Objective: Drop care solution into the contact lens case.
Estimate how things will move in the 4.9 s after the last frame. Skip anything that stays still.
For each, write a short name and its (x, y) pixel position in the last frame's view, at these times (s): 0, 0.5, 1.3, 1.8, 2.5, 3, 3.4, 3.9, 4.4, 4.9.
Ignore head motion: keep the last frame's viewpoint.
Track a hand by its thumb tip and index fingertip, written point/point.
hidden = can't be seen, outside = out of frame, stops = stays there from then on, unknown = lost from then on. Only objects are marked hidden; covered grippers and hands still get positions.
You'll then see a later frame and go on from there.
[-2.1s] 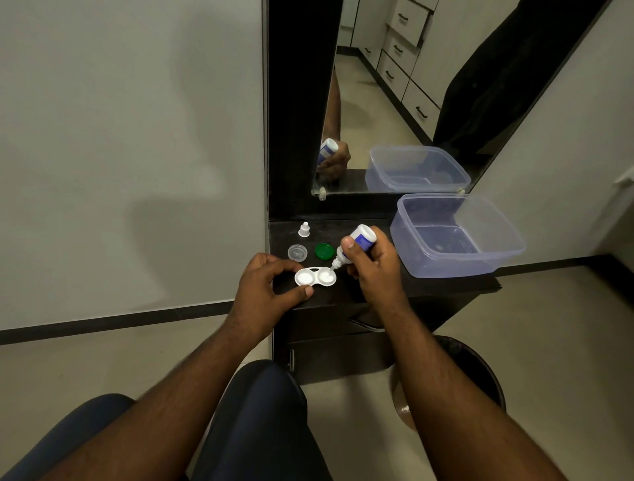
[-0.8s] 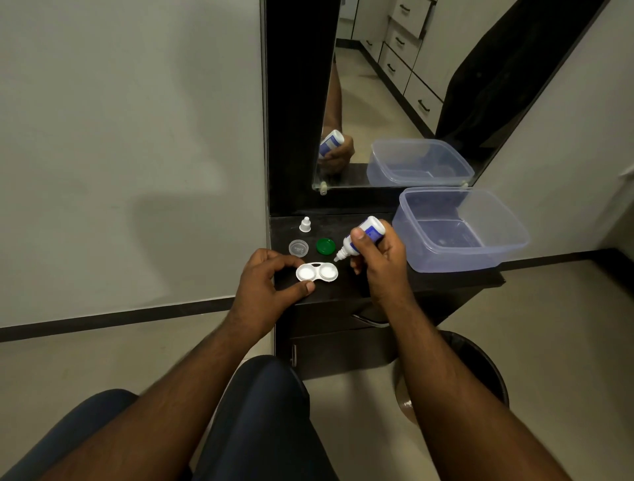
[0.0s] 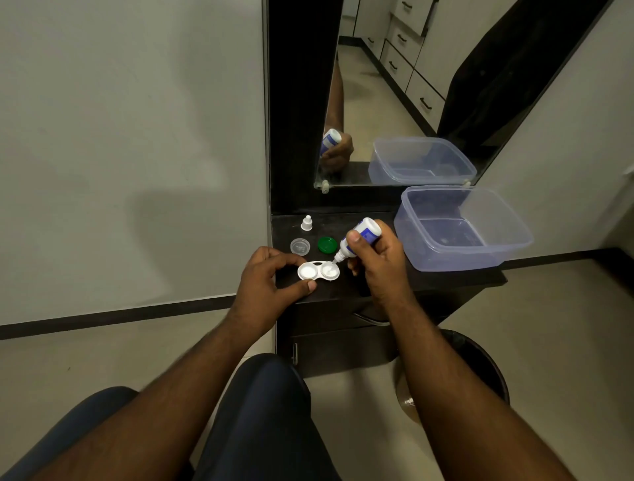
white solution bottle with blue label: (360, 238) (360, 238) (356, 234) (342, 241) (338, 243) (345, 238) (363, 236) (359, 239) (349, 224) (340, 236)
right hand: (348, 232)/(353, 235) (347, 232)/(352, 235) (344, 235)/(347, 233) (326, 245)/(334, 242) (323, 247)/(329, 240) (331, 240)/(337, 237) (350, 230)/(356, 235) (344, 233)/(352, 237) (341, 213)/(342, 223) (326, 230)/(333, 233)

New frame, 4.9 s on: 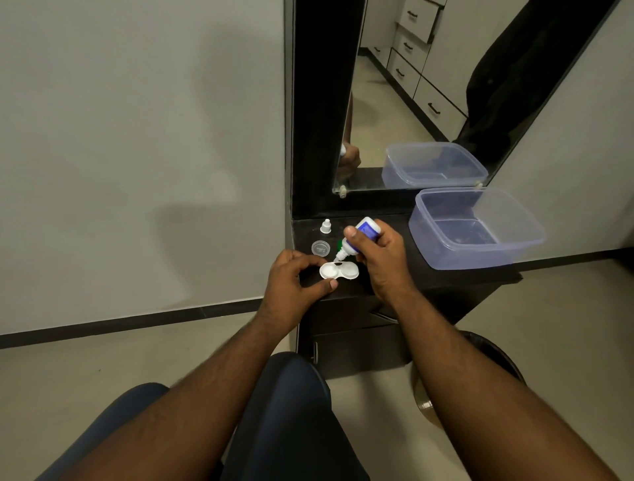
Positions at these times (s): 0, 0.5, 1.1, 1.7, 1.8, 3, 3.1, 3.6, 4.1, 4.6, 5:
white solution bottle with blue label: (360, 237) (360, 235) (380, 229) (376, 231) (373, 231) (375, 234) (372, 237) (372, 236) (375, 234) (381, 228) (383, 224)
small white bottle cap: (326, 226) (326, 226) (326, 226) (340, 206) (357, 192) (379, 211) (375, 215) (375, 214) (376, 212) (383, 213) (388, 208)
left hand: (335, 280)/(329, 259) (336, 281)/(327, 260) (318, 230)/(316, 219) (343, 210)/(342, 204) (361, 195)/(360, 189) (381, 212)/(380, 208) (390, 218)/(384, 218) (386, 215)/(378, 211) (382, 214)/(378, 210) (344, 227)/(347, 201) (322, 252)/(332, 232)
right hand: (346, 231)/(352, 235) (350, 229)/(354, 231) (371, 243)/(384, 225) (365, 243)/(376, 219) (364, 244)/(373, 219) (367, 241)/(371, 223) (369, 243)/(368, 227) (367, 241)/(369, 225) (368, 241)/(369, 222) (371, 236)/(384, 215) (373, 232)/(389, 216)

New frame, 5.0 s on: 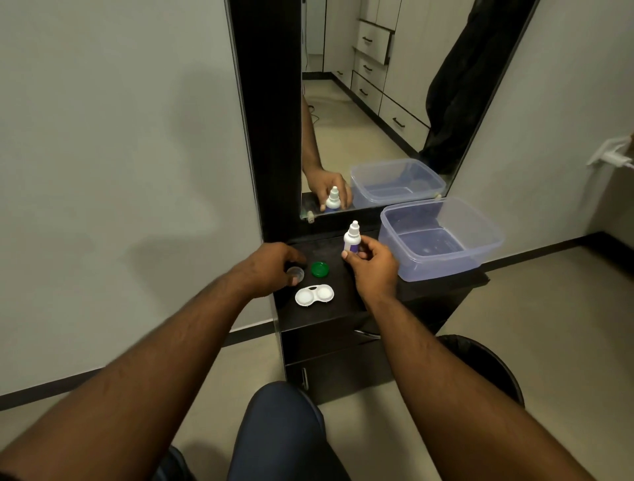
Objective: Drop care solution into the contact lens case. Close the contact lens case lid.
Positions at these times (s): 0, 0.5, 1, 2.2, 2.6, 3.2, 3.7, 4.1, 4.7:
clear lens case lid: (295, 274) (295, 271) (288, 270) (304, 297) stops
left hand: (296, 278)/(305, 257) (299, 277)/(309, 245) (296, 270)/(293, 260) (317, 305)/(302, 299) (306, 303)/(306, 285) (308, 302)/(307, 285) (310, 301)/(308, 285) stops
right hand: (344, 253)/(358, 235) (354, 253)/(364, 253) (326, 298)/(324, 279) (324, 302)/(321, 285) (323, 302)/(322, 285) (323, 301)/(321, 285) (323, 301)/(321, 285) (323, 302)/(322, 285) (334, 273)/(321, 257)

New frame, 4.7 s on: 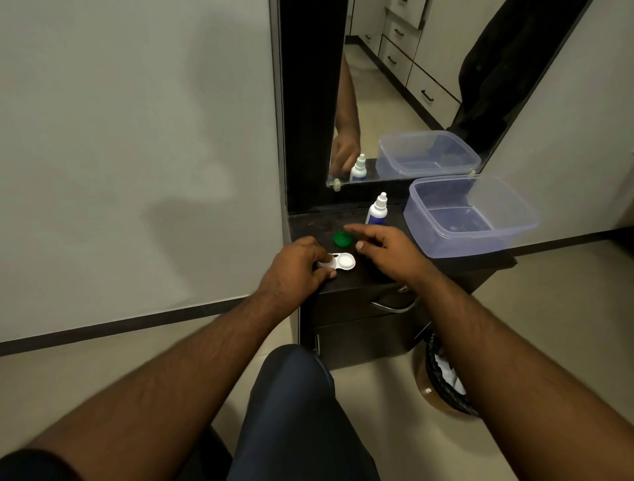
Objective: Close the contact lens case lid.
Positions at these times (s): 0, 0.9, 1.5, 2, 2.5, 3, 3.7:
green lens case lid: (343, 239) (354, 247) (346, 260) stops
right hand: (358, 244)/(345, 227) (357, 259)/(358, 246) (347, 273)/(341, 248) (351, 272)/(351, 220) (350, 272)/(340, 246) (348, 271)/(341, 248) (343, 274)/(343, 251)

